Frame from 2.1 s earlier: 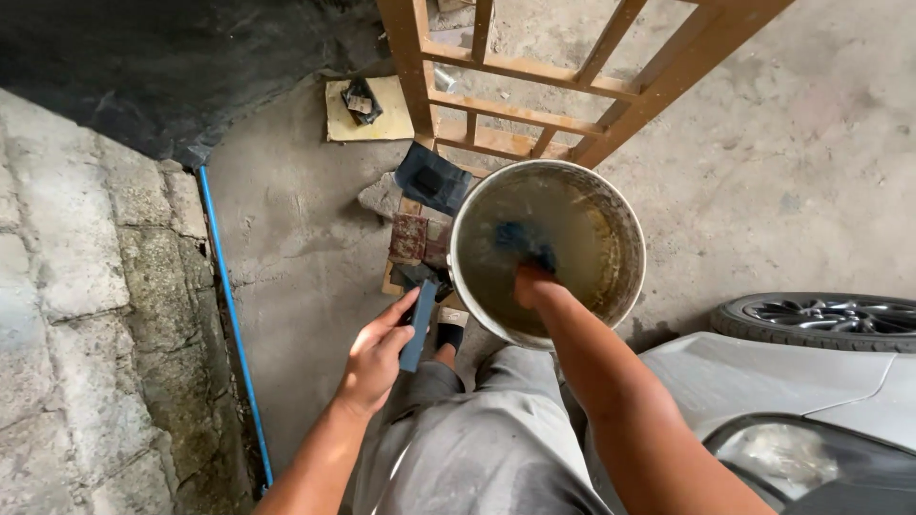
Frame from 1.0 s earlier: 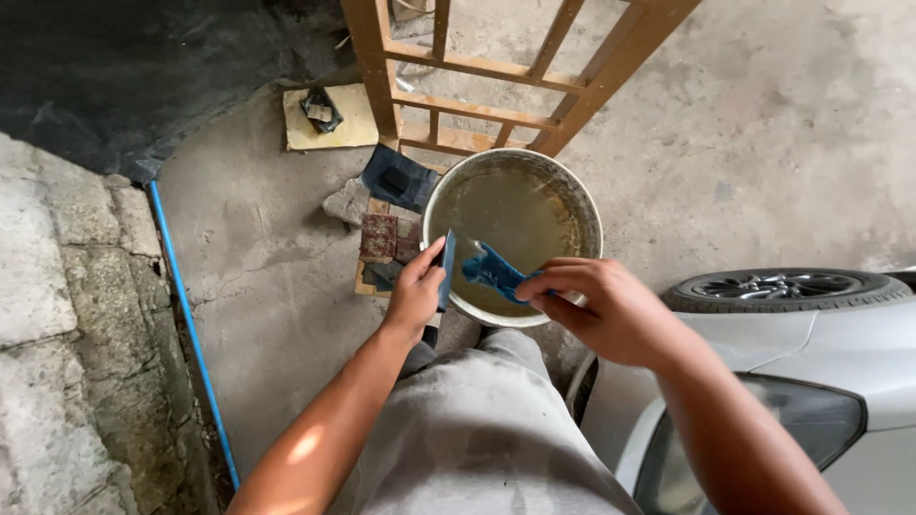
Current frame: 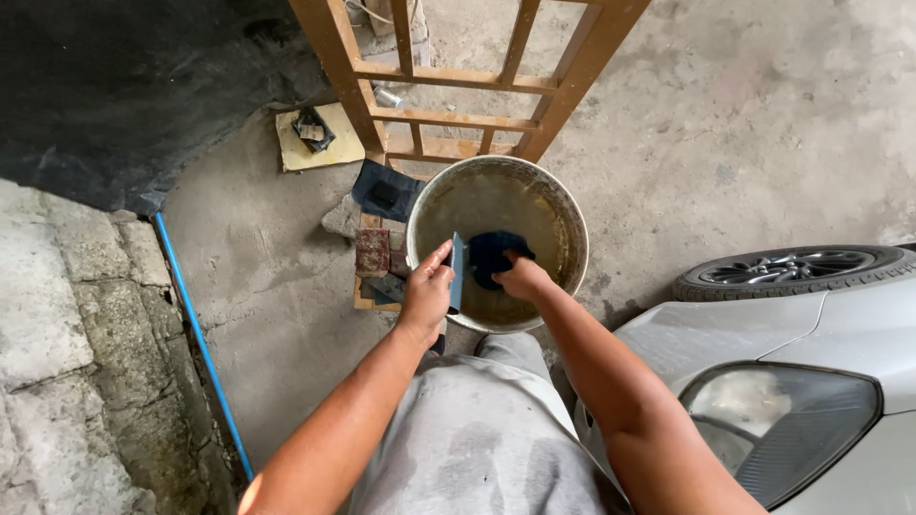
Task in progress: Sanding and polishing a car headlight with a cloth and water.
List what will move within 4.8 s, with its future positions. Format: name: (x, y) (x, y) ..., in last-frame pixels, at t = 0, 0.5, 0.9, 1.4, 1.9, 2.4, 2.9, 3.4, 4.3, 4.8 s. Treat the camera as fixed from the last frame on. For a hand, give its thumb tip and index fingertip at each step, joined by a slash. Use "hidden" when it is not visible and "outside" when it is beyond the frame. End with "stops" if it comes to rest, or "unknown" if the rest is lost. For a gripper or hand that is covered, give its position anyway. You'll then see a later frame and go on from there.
blue cloth: (495, 255) (516, 274) (507, 228) (502, 239) (497, 266) (517, 218) (525, 222) (546, 268) (825, 442) (695, 446)
dark folded sandpaper block: (457, 273) (466, 260) (499, 274) (469, 260) (451, 268) (510, 269) (489, 259) (511, 299) (694, 432) (670, 429)
left hand: (450, 271)/(455, 243) (459, 254)/(461, 233) (491, 239)/(504, 218) (461, 262)/(468, 234) (445, 263)/(445, 240) (503, 249)/(510, 225) (483, 259)/(493, 232) (519, 285)/(533, 260) (699, 433)/(711, 416) (675, 428)/(683, 407)
right hand: (490, 272)/(511, 248) (576, 277)/(552, 256) (507, 210)/(504, 201) (505, 217)/(511, 216) (512, 272)/(500, 254) (516, 221)/(512, 213) (529, 209)/(517, 221) (552, 253)/(548, 255) (778, 448)/(799, 428) (679, 482)/(680, 453)

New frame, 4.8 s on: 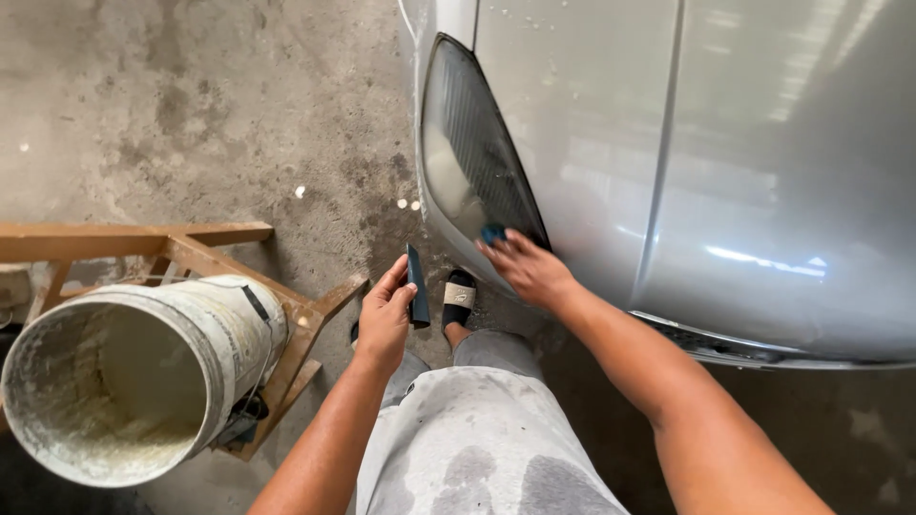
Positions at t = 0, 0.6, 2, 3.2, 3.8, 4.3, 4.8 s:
blue cloth: (495, 235) (516, 269) (571, 119) (559, 120) stops
dark folded sandpaper block: (417, 286) (397, 298) (502, 198) (539, 236) (546, 252) (534, 216) (497, 202)
left hand: (413, 285)/(410, 255) (396, 297)/(393, 270) (505, 215)/(512, 176) (548, 256)/(541, 222) (552, 277)/(549, 242) (541, 248)/(537, 209) (515, 222)/(501, 192)
right hand: (517, 273)/(495, 253) (537, 306)/(527, 287) (552, 155)/(551, 120) (548, 159)/(540, 126) stops

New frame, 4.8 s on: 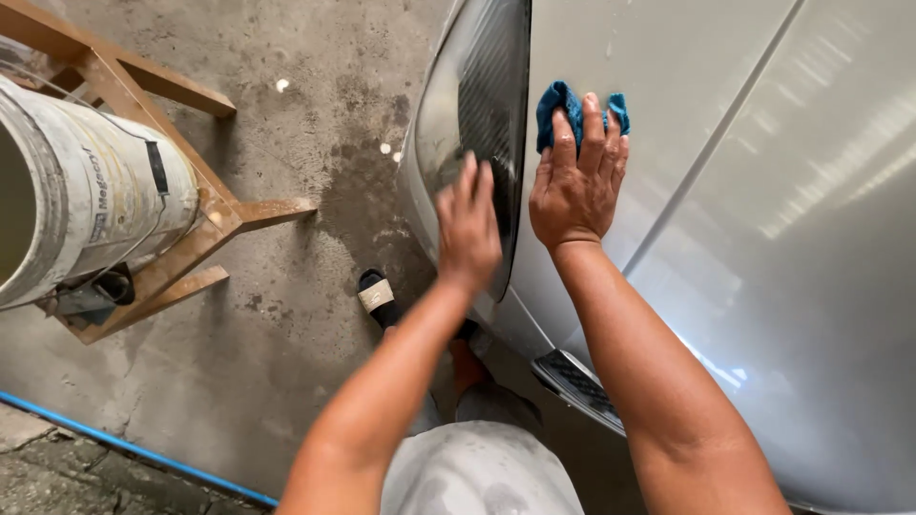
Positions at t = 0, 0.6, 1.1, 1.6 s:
dark folded sandpaper block: (477, 175) (500, 184) (504, 94) (512, 32)
left hand: (486, 206)/(485, 165) (495, 229)/(508, 179) (503, 138)/(512, 78) (509, 85)/(521, 23)

